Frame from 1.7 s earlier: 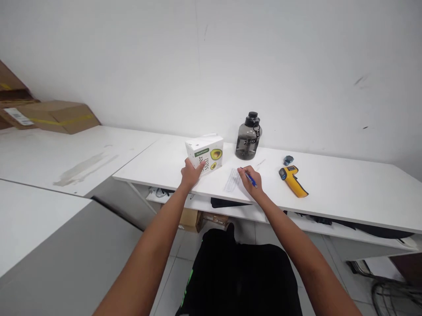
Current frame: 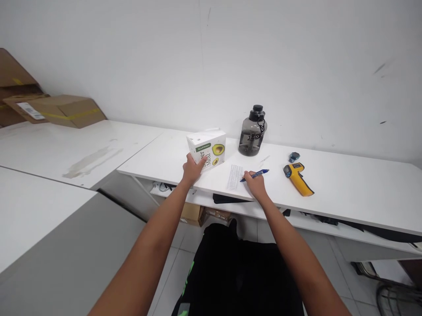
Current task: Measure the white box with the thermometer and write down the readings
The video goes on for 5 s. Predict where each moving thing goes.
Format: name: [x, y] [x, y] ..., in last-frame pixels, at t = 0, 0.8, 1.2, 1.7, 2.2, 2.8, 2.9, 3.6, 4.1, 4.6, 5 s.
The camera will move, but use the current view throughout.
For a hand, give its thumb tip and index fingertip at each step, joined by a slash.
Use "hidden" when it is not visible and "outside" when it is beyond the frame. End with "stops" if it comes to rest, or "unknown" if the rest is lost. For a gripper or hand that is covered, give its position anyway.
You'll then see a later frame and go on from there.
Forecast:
white box with avocado print: [207, 150] [207, 149] [207, 150] [206, 151] [207, 150] [207, 151] [207, 151] [207, 150] [207, 150] [206, 149] [205, 169]
yellow infrared thermometer: [297, 178] [297, 178] [297, 178] [297, 178] [297, 178] [297, 178] [297, 178] [297, 178] [299, 176] [292, 176] [294, 245]
blue pen: [255, 175] [254, 174] [255, 175] [257, 174] [254, 175] [236, 170] [236, 171] [238, 170] [239, 174] stops
left hand: [205, 157]/[196, 155] [205, 157]/[196, 156] [205, 157]/[196, 156] [204, 157]/[196, 156] [204, 157]/[196, 157] [204, 157]/[195, 157] [204, 157]/[195, 157] [205, 157]/[196, 157] [205, 157]/[196, 157] [203, 157]/[195, 157] [199, 172]/[186, 166]
right hand: [245, 172]/[243, 180] [246, 172]/[243, 179] [246, 172]/[244, 179] [248, 168]/[244, 177] [248, 168]/[245, 169] [246, 170]/[243, 166] [246, 170]/[244, 166] [246, 172]/[245, 166] [277, 171]/[285, 165] [289, 178]/[295, 181] [282, 255]/[284, 252]

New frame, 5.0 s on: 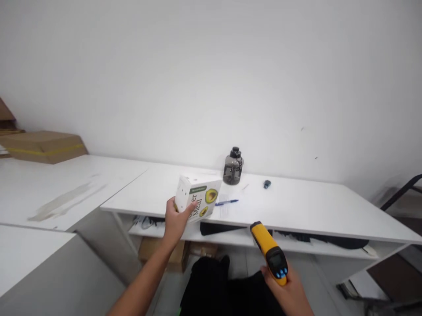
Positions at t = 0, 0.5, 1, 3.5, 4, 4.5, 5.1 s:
white box with avocado print: [198, 198] [221, 240] [227, 242] [187, 185] stops
yellow infrared thermometer: [270, 251] [257, 272] [255, 276] hidden hidden [272, 220] [265, 197]
left hand: [194, 201]/[181, 197] [209, 242]/[201, 232] [217, 250]/[206, 235] [190, 193]/[175, 192] stops
right hand: [264, 263]/[267, 264] [254, 295]/[249, 274] [253, 301]/[249, 276] unknown

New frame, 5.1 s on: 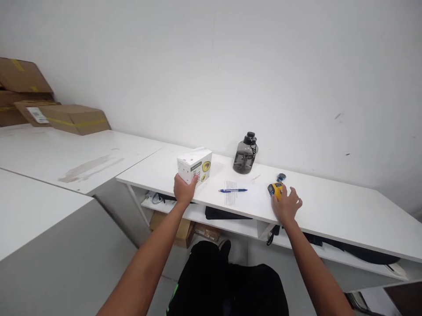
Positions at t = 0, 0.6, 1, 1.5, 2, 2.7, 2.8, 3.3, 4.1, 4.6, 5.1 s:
blue pen: [233, 190] [236, 178] [252, 193] [251, 192] [250, 193] [251, 193] [251, 193] [251, 192] [252, 192] [251, 194] [236, 189]
right hand: [276, 195]/[281, 187] [239, 187]/[238, 189] [243, 185]/[241, 192] [241, 188]/[240, 196] [240, 189]/[240, 197] [241, 189]/[241, 196] [242, 189]/[241, 196] [242, 189]/[242, 196] [244, 188]/[243, 195] [246, 187]/[246, 182] [247, 190]/[245, 183]

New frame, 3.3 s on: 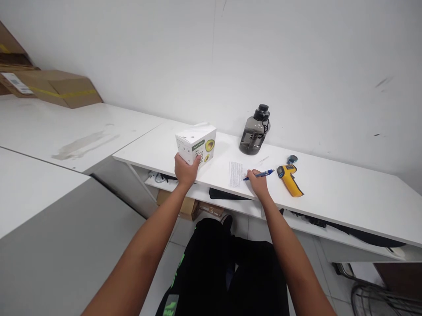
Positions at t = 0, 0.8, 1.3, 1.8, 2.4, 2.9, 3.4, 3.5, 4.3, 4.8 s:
white box with avocado print: [196, 145] [197, 145] [196, 145] [196, 145] [197, 145] [195, 152] [227, 252] [228, 255] [235, 266] [230, 261]
yellow infrared thermometer: [289, 179] [289, 179] [289, 179] [289, 179] [286, 174] [304, 188] outside outside outside outside
blue pen: [258, 175] [260, 175] [257, 176] [241, 170] stops
left hand: [198, 157]/[184, 153] [198, 157]/[184, 153] [198, 157]/[184, 153] [198, 157]/[184, 153] [198, 156]/[183, 153] [196, 162]/[183, 158] [212, 257]/[208, 231] [215, 262]/[207, 232] [222, 285]/[208, 241] [218, 278]/[205, 240]
right hand: [248, 171]/[248, 179] [250, 170]/[249, 178] [252, 169]/[252, 163] [253, 172]/[251, 164] [284, 178]/[293, 176] [300, 201]/[297, 196] outside/[269, 293] outside/[269, 288] outside/[267, 298] outside/[262, 291]

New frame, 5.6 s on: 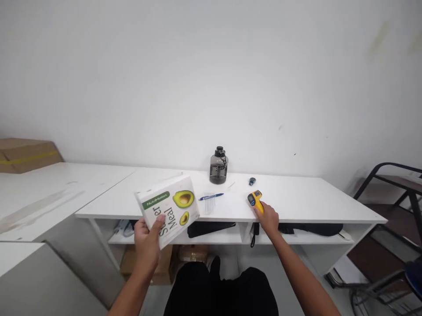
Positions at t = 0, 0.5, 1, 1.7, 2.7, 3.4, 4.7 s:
white box with avocado print: [168, 210] [180, 186] [182, 182] stops
yellow infrared thermometer: [256, 201] [253, 191] stops
blue pen: [211, 197] [211, 197] [211, 197] [226, 198] stops
left hand: [162, 213]/[154, 214] [180, 189]/[167, 190] [182, 190]/[171, 189] stops
right hand: [255, 207]/[260, 202] [252, 196]/[257, 192] [229, 196]/[224, 192] [218, 193]/[217, 202] [216, 198]/[220, 205] stops

